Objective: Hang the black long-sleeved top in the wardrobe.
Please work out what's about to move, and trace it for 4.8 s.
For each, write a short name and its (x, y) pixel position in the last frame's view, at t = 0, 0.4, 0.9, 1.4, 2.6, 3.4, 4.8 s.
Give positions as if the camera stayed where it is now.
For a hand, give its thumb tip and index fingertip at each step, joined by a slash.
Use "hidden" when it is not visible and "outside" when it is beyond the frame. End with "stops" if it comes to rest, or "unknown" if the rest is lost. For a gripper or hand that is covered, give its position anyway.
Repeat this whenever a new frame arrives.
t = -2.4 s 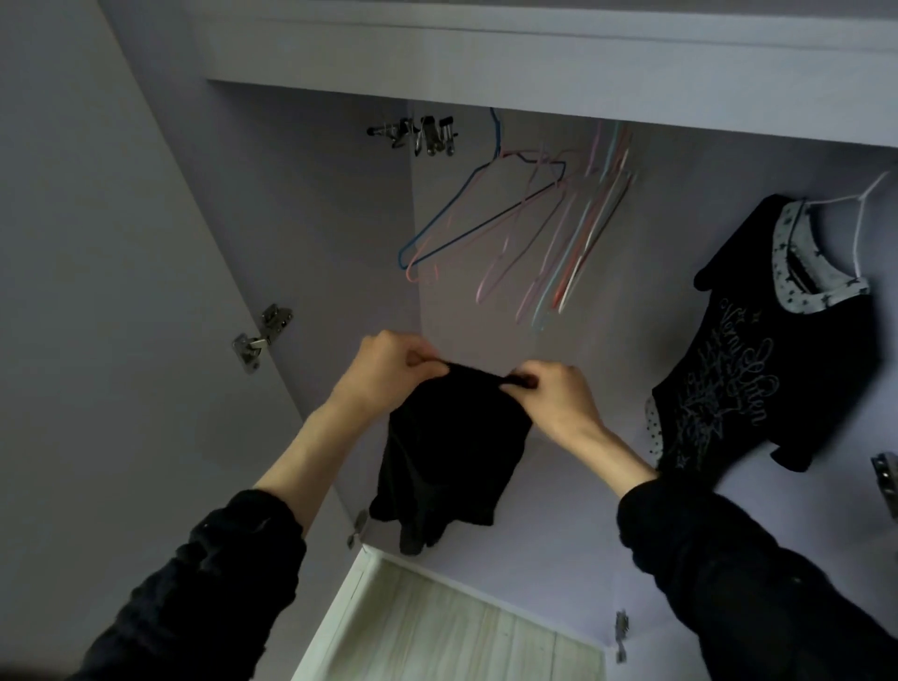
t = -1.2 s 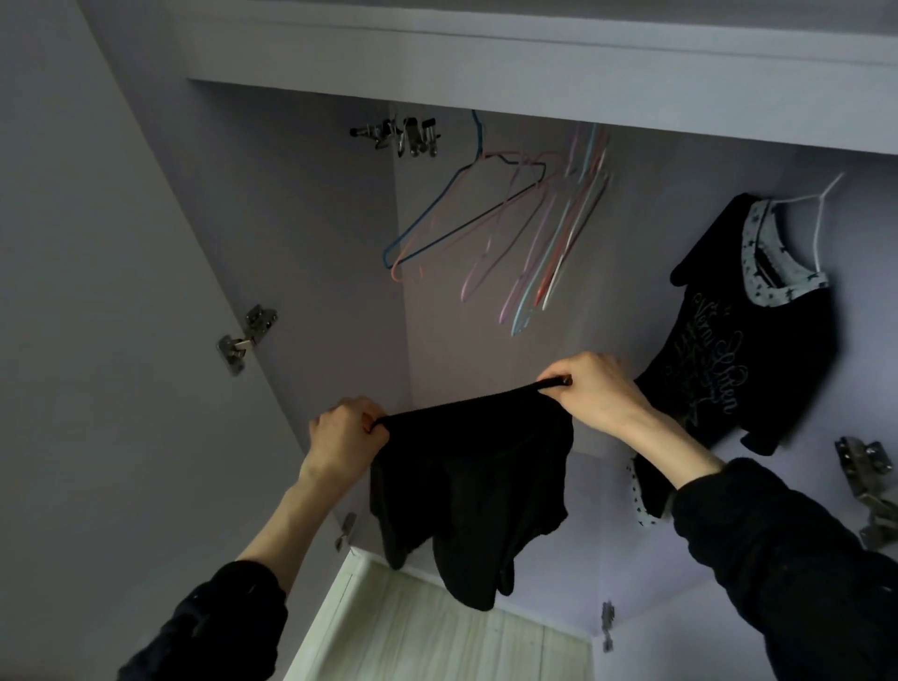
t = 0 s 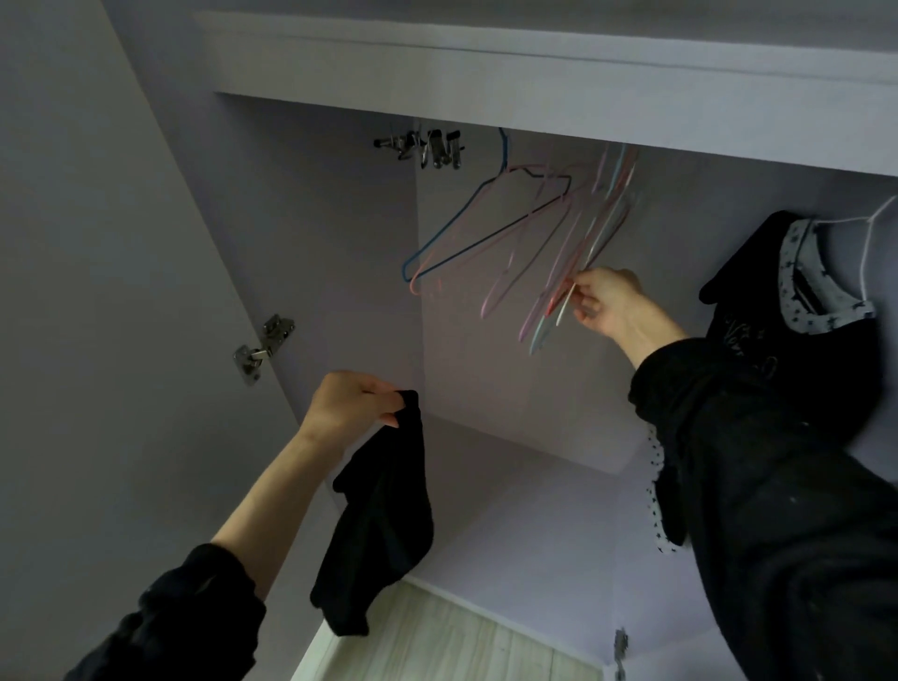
black long-sleeved top: (382, 513) (434, 503) (466, 518) (461, 546) (436, 576) (438, 514) (417, 496)
white wire hanger: (592, 260) (640, 244) (723, 345) (685, 491) (526, 427) (506, 455) (480, 426)
left hand: (401, 404)/(403, 406) (404, 407)/(410, 408) (451, 434)/(459, 433) (443, 450)/(454, 451) (427, 447)/(428, 459) (353, 422)/(349, 427) (367, 420)/(371, 414)
right hand: (573, 284)/(573, 277) (621, 271)/(620, 251) (691, 373)/(695, 397) (733, 462)/(701, 465) (563, 433)/(572, 486) (536, 416)/(568, 458) (550, 445)/(552, 439)

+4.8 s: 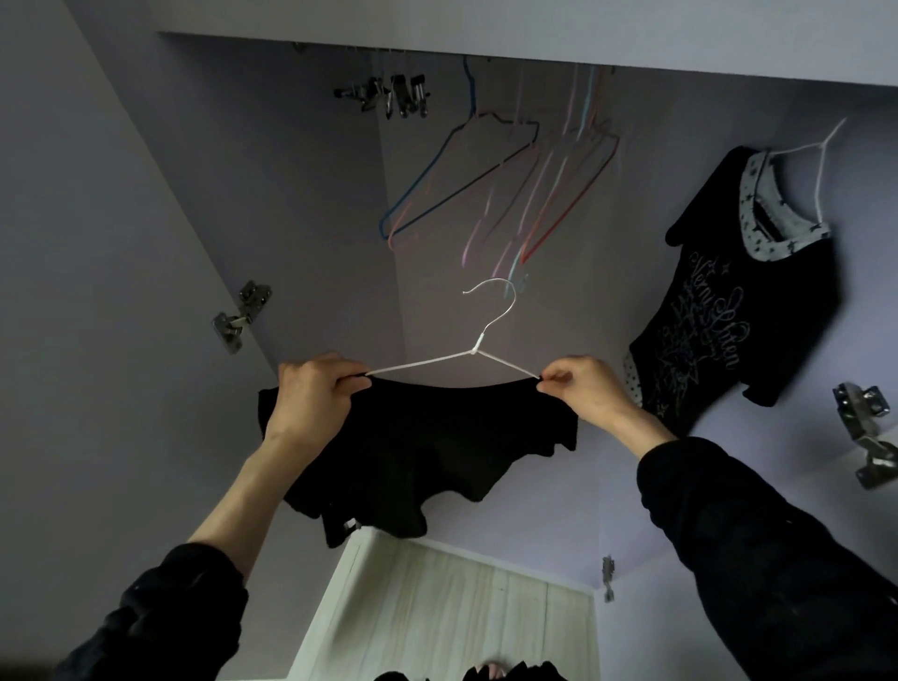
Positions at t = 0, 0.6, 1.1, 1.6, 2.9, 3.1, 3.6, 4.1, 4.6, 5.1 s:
black long-sleeved top: (414, 442) (430, 447) (438, 449) (438, 445) (637, 338) (651, 320) (697, 311) (699, 303) (690, 318) (690, 318)
white wire hanger: (470, 368) (465, 366) (471, 364) (487, 390) (752, 202) (764, 173) (784, 173) (804, 177) (830, 163) (830, 163)
left hand: (358, 373)/(362, 368) (356, 381)/(361, 379) (367, 384)/(371, 381) (388, 390)/(393, 384) (652, 170)/(724, 59) (640, 178)/(729, 57) (632, 174)/(726, 52) (630, 180)/(724, 57) (631, 208)/(685, 107) (310, 585)/(306, 530)
right hand: (537, 385)/(538, 380) (546, 375)/(551, 382) (539, 365)/(541, 359) (492, 386)/(497, 399) (729, 228)/(716, 207) (743, 186)/(737, 167) (764, 183)/(756, 166) (796, 164)/(778, 170) (700, 216)/(738, 169) (392, 514)/(395, 498)

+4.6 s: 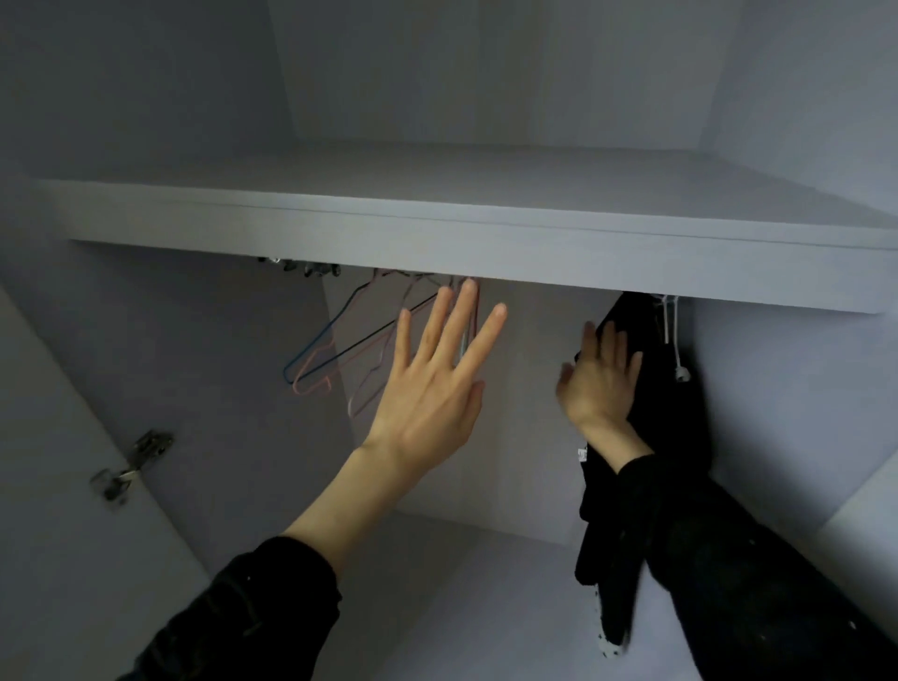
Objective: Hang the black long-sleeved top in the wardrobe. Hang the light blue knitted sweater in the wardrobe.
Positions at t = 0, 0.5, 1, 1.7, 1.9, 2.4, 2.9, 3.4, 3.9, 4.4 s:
left hand: (470, 377)/(489, 302) outside unknown
right hand: (568, 365)/(594, 324) outside unknown

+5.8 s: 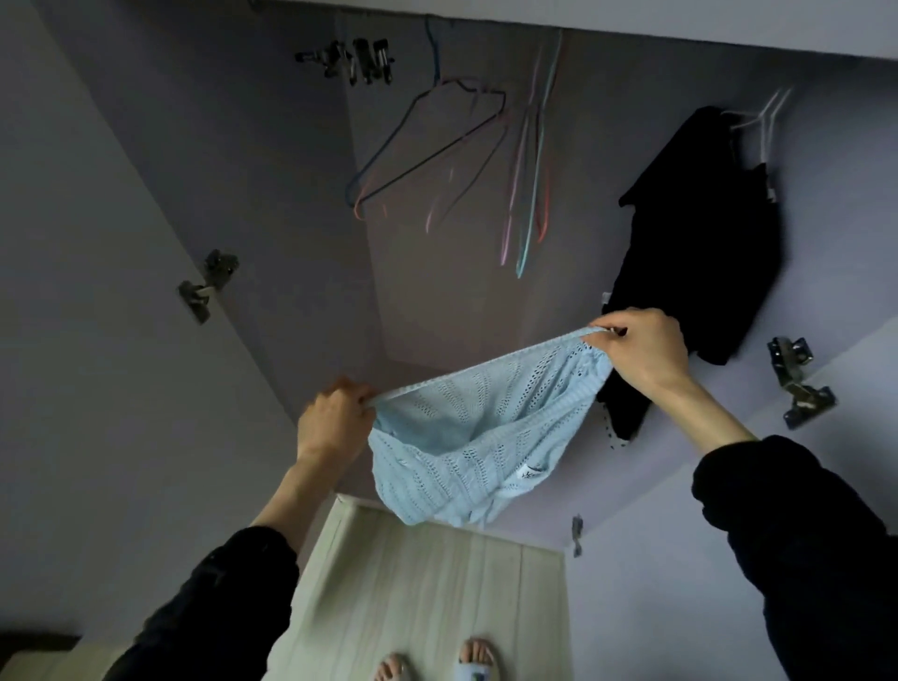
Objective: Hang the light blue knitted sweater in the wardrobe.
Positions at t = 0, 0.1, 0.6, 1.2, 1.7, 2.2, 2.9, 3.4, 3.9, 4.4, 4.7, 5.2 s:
light blue knitted sweater: (480, 442) (479, 448) (468, 437) (407, 411) (404, 412) (459, 454) (446, 476) (408, 481) (422, 467) (443, 458) (416, 438) (424, 427)
coral red hanger: (544, 183) (544, 183) (544, 183) (550, 167) (580, 150) (624, 214) (572, 419) (504, 359) (503, 287) (465, 330) (470, 355) (446, 357)
left hand: (361, 402)/(375, 391) (352, 398)/(369, 385) (333, 371)/(344, 379) (404, 311)/(403, 313) (376, 320)/(375, 324) (414, 334)/(420, 339) (411, 376)/(413, 385) (378, 372)/(385, 377) (390, 354)/(396, 371) (391, 307)/(401, 324) (329, 270)/(335, 285) (309, 296)/(301, 311)
right hand: (590, 332)/(586, 326) (600, 325)/(595, 317) (608, 343)/(598, 331) (545, 187)/(541, 206) (605, 193)/(591, 181) (620, 276)/(613, 257) (607, 396)/(593, 407) (556, 362)/(557, 371) (555, 320)/(550, 325) (528, 343)/(526, 349) (522, 357)/(524, 364) (489, 327)/(492, 353)

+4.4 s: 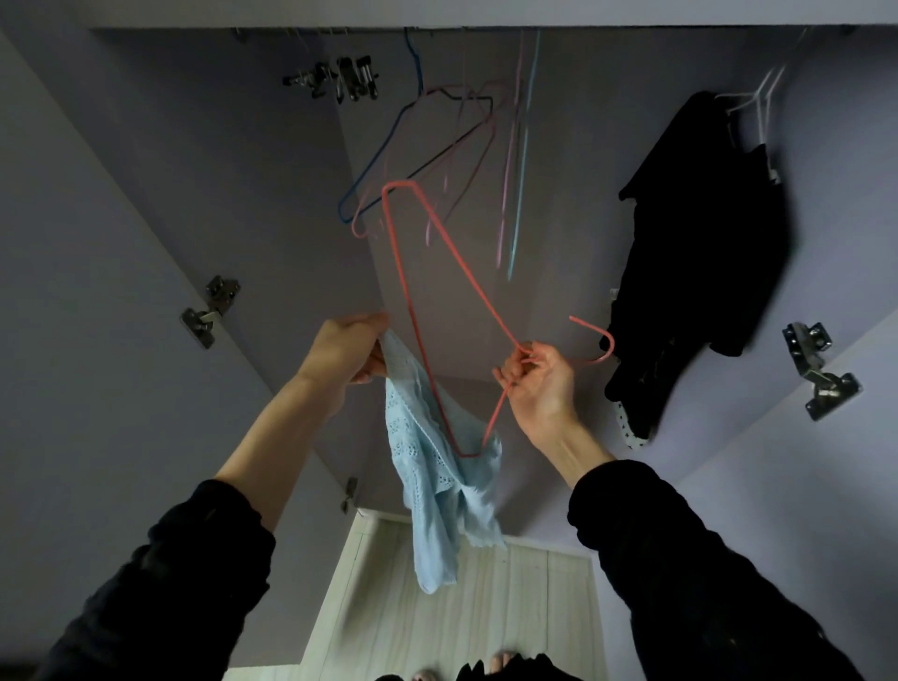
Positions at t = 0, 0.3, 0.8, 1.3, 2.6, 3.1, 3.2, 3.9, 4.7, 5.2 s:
light blue knitted sweater: (436, 470) (413, 451) (424, 438) (420, 433) (375, 448) (382, 463) (389, 472) (425, 435) (461, 440) (494, 439)
coral red hanger: (460, 337) (468, 362) (442, 366) (427, 362) (368, 345) (375, 343) (375, 351) (411, 332) (464, 332) (481, 335)
left hand: (384, 319)/(393, 336) (320, 288)/(325, 302) (302, 315)/(295, 330) (318, 312)/(317, 320) (280, 337)/(285, 338) (294, 340)/(300, 337) (295, 345)/(300, 342) (300, 354)/(312, 351) (350, 342)/(363, 339) (371, 340)/(384, 337)
right hand: (527, 346)/(524, 352) (523, 360)/(524, 367) (486, 333)/(489, 359) (437, 319)/(456, 353) (510, 335)/(505, 330) (453, 319)/(436, 298) (460, 339)/(434, 319) (502, 293)/(494, 278) (582, 318)/(579, 313) (639, 331)/(625, 326)

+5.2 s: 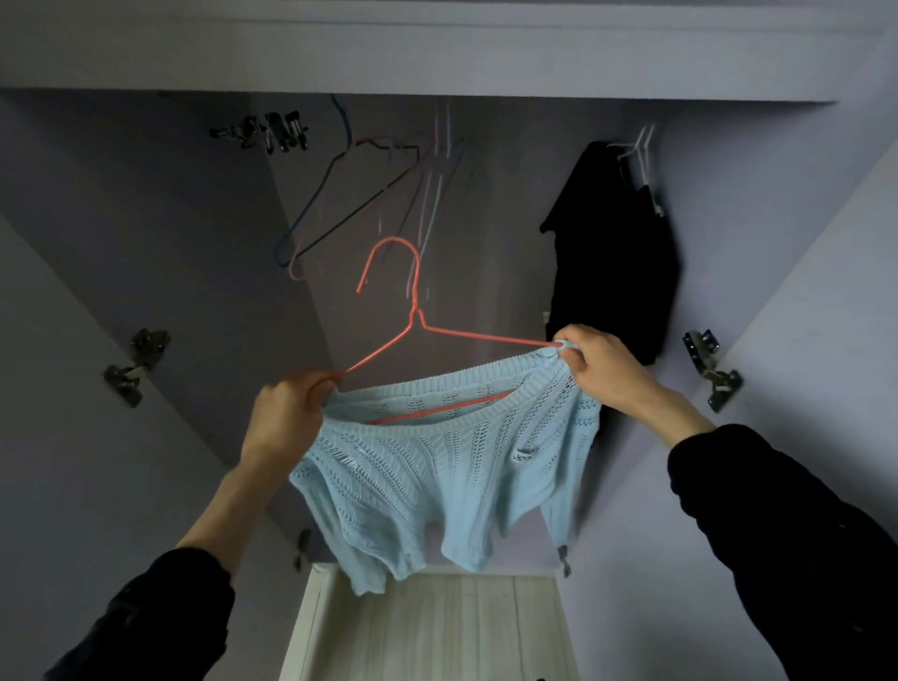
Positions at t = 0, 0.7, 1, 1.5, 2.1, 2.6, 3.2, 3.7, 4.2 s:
light blue knitted sweater: (449, 463) (490, 500) (523, 515) (572, 449) (547, 325) (574, 302) (593, 304) (596, 302) hidden
coral red hanger: (428, 365) (511, 410) (546, 421) (584, 339) (604, 188) (610, 181) (630, 178) (632, 189) hidden
left hand: (320, 380)/(333, 375) (401, 399)/(418, 400) (440, 415)/(445, 380) (467, 273)/(497, 219) (459, 176)/(518, 70) (458, 173)/(525, 67) (459, 181)/(524, 71) (422, 392)/(417, 351) outside
right hand: (568, 349)/(556, 346) (519, 406)/(529, 414) (554, 414)/(571, 426) (578, 346)/(561, 328) (593, 182)/(589, 160) (602, 168)/(602, 147) (632, 191)/(631, 176) (481, 347)/(471, 339) outside

